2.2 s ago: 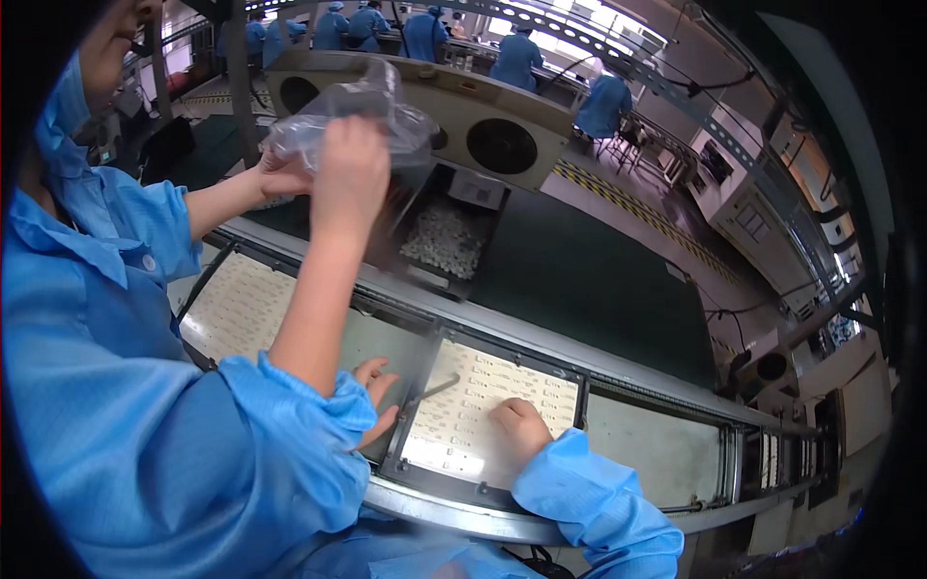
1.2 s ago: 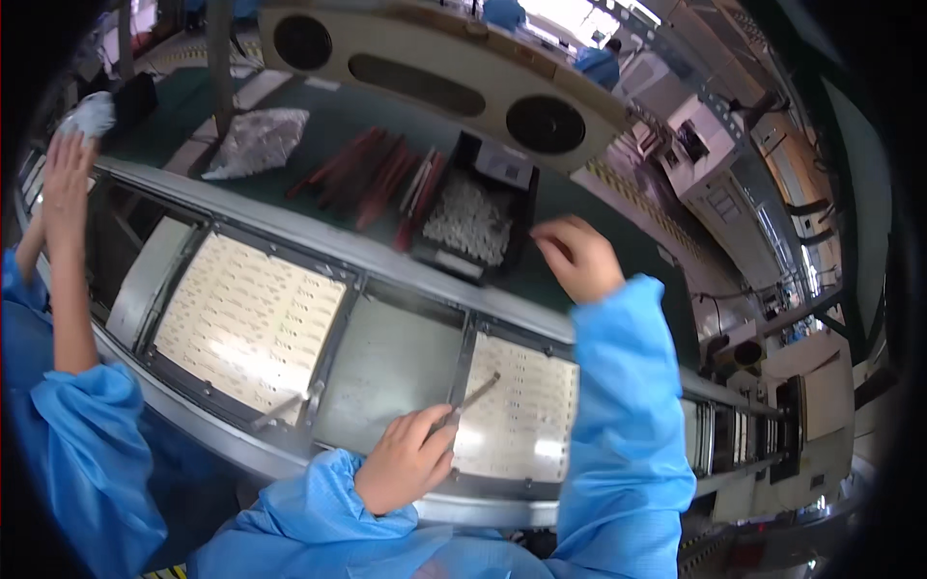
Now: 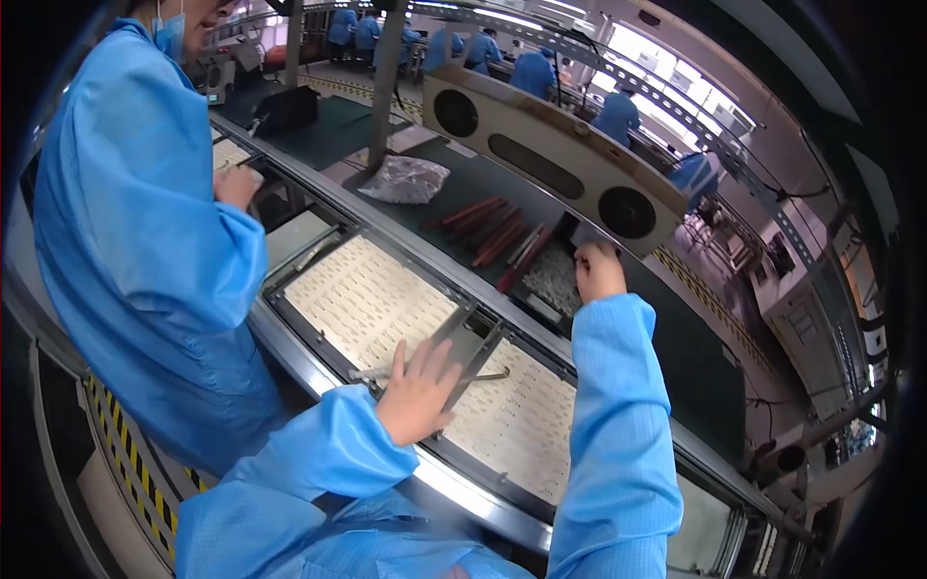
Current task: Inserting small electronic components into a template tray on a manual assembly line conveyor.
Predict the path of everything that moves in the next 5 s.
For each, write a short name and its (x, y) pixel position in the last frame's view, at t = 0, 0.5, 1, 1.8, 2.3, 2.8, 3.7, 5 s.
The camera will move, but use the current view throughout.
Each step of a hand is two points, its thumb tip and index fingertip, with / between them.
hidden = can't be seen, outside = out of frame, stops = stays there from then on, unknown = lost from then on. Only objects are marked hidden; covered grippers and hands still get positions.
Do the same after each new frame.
long red hold-down bar: hidden hidden hidden (602, 439) (579, 439) (576, 436) (573, 440) (572, 419)
left hand: (449, 412)/(456, 366) (470, 249)/(461, 234) (463, 241)/(453, 241) (534, 490)/(543, 491) (554, 437)/(578, 404) (560, 450)/(586, 427) (554, 479)/(579, 428) (459, 248)/(449, 255)
right hand: (579, 264)/(577, 258) (631, 427)/(633, 405) (646, 510)/(651, 497) (577, 461)/(576, 441) (559, 464)/(586, 437) (553, 461)/(581, 437) (571, 466)/(574, 465) (612, 492)/(618, 476)

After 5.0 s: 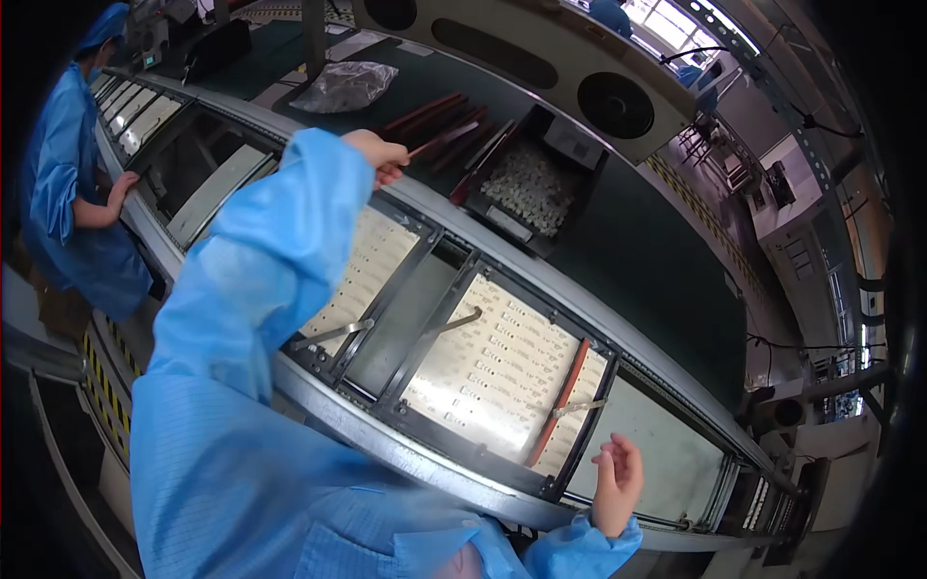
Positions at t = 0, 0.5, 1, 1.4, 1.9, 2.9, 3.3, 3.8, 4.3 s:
black tray with cream circuit panel: (504, 376) (504, 376) (504, 376) (504, 376) (504, 376) (517, 378) (540, 394) (686, 472) (721, 507)
black tray with cream circuit panel: (352, 272) (352, 272) (352, 272) (352, 272) (352, 272) (320, 265) (323, 257) (361, 290) (408, 328)
long red hold-down bar: (435, 142) (473, 346) (519, 390) (500, 367) (497, 366) (698, 496) stops
left hand: (409, 161)/(398, 170) (397, 341)/(402, 329) (446, 336)/(453, 303) (478, 325)/(485, 311) (488, 314)/(492, 311) (225, 277)/(223, 259) (205, 233)/(200, 224) unknown
right hand: (603, 456)/(611, 437) (528, 382)/(543, 334) (513, 404)/(530, 362) (493, 370)/(523, 335) (483, 371)/(510, 342) (419, 365)/(450, 332) (437, 353)/(447, 328) (627, 484)/(666, 485) (628, 448)/(649, 441)

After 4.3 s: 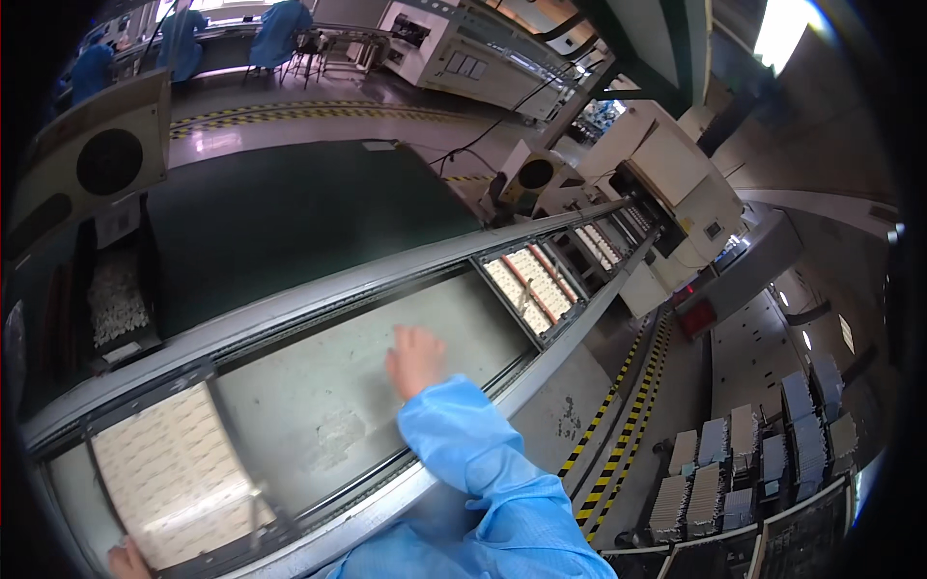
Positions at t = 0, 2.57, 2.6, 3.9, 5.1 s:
black tray with cream circuit panel: (532, 289) (513, 277) (509, 274) (494, 289) (494, 289)
black tray with cream circuit panel: (174, 475) (222, 504) (224, 503) (278, 412) (218, 449)
left hand: (128, 538)/(130, 549) (112, 489)/(111, 486) (112, 489)/(111, 486) (78, 499)/(78, 501) (159, 477)/(155, 468)
right hand: (393, 352)/(398, 329) (535, 304)/(544, 293) (536, 306)/(546, 294) (363, 368)/(370, 372) (307, 411)/(321, 408)

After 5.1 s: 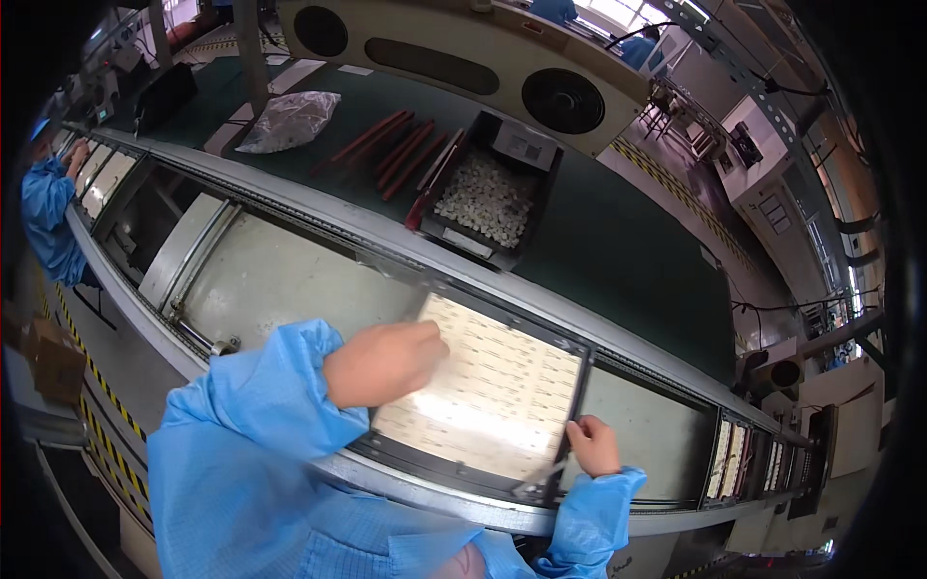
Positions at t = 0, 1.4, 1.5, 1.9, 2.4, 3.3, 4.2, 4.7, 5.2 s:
black tray with cream circuit panel: (481, 388) (441, 372) stops
black bin of white components: (490, 193) (511, 218) stops
clear bag of white components: (290, 122) (290, 122) (290, 122) (290, 122) (290, 122) (180, 247) (533, 435) (574, 419) (585, 371)
small white paper label: hidden hidden hidden (576, 210) (629, 325) (617, 397) (591, 479) (587, 471) (553, 395)
left hand: (428, 371)/(434, 361) (354, 284)/(340, 287) (354, 280)/(340, 284) (350, 276)/(339, 274) (289, 159)/(273, 123) (139, 241)/(156, 232) (434, 391)/(462, 379) (339, 301)/(353, 298) (324, 295)/(335, 293)
right hand: (568, 426)/(573, 430) (556, 246)/(564, 221) (546, 245)/(548, 226) (576, 222)/(583, 216) (645, 333)/(646, 329) (626, 406)/(623, 405) (597, 473)/(594, 466) (592, 467)/(593, 461) (560, 386)/(562, 378)

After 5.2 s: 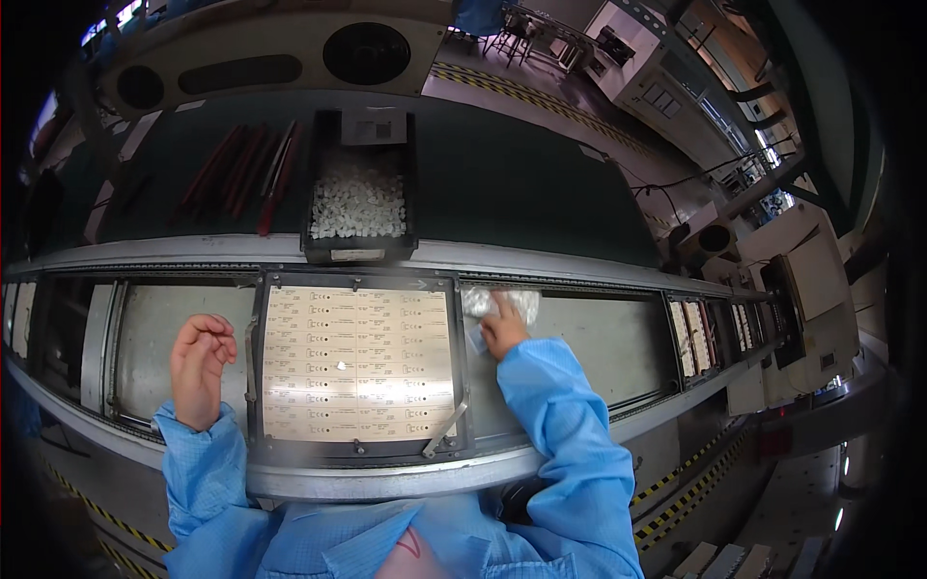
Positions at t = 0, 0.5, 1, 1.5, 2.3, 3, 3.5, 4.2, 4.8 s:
small white paper label: (479, 339) (507, 337) (304, 380) (78, 324) hidden hidden hidden hidden hidden
handful of small white components: hidden hidden hidden hidden hidden hidden (373, 178) (373, 358) (342, 364)
left hand: (206, 333)/(216, 327) (230, 336)/(241, 332) (282, 355)/(315, 358) (57, 324)/(72, 330) (231, 332)/(235, 317) (319, 364)/(322, 356) (255, 317)/(253, 298) (265, 330)/(251, 271) (228, 329)/(223, 275)
right hand: (482, 327)/(482, 320) (517, 333)/(513, 319) (379, 396)/(350, 346) (579, 375)/(581, 352) (464, 353)/(488, 351) (364, 216)/(371, 184) (370, 175)/(373, 160) (366, 363)/(362, 351) (381, 345)/(364, 325)

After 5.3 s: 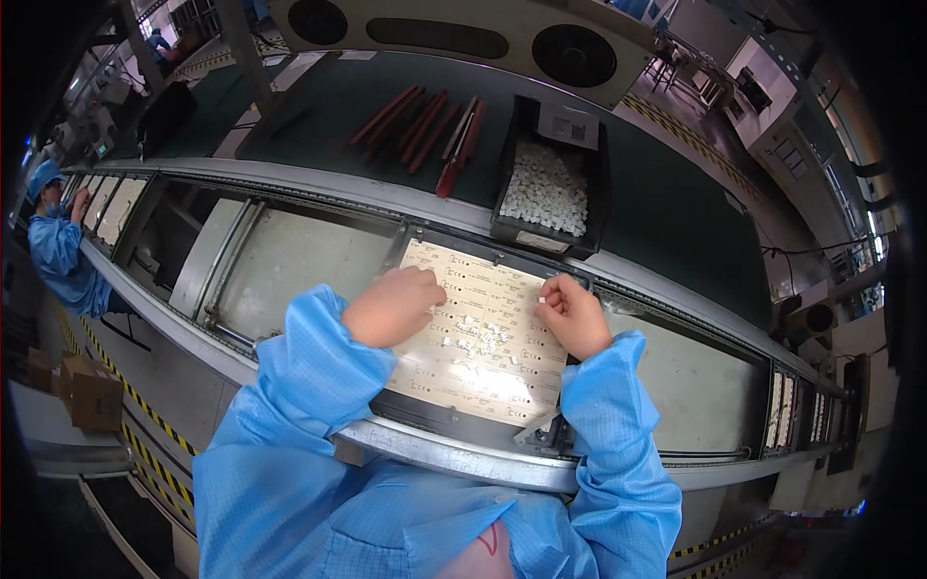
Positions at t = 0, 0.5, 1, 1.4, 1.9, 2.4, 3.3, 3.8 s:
small white component: (542, 300) (551, 283) (549, 284) (549, 288) hidden hidden hidden hidden
small white component: (433, 307) (418, 210) (450, 255) (458, 253) (464, 261) (475, 263) (500, 281) hidden
small white component: hidden hidden hidden hidden hidden hidden (509, 335) (561, 299)
left hand: (425, 318)/(443, 300) (415, 203)/(423, 206) (452, 259)/(457, 261) (458, 259)/(462, 254) (454, 262)/(457, 258) (455, 264)/(455, 261) (471, 288)/(477, 280) (485, 329)/(492, 324)
right hand: (538, 309)/(541, 301) (549, 291)/(549, 282) (550, 289)/(551, 278) (551, 291)/(549, 284) (555, 301)/(555, 282) (550, 318)/(550, 307) (513, 343)/(512, 327) (568, 303)/(564, 296)

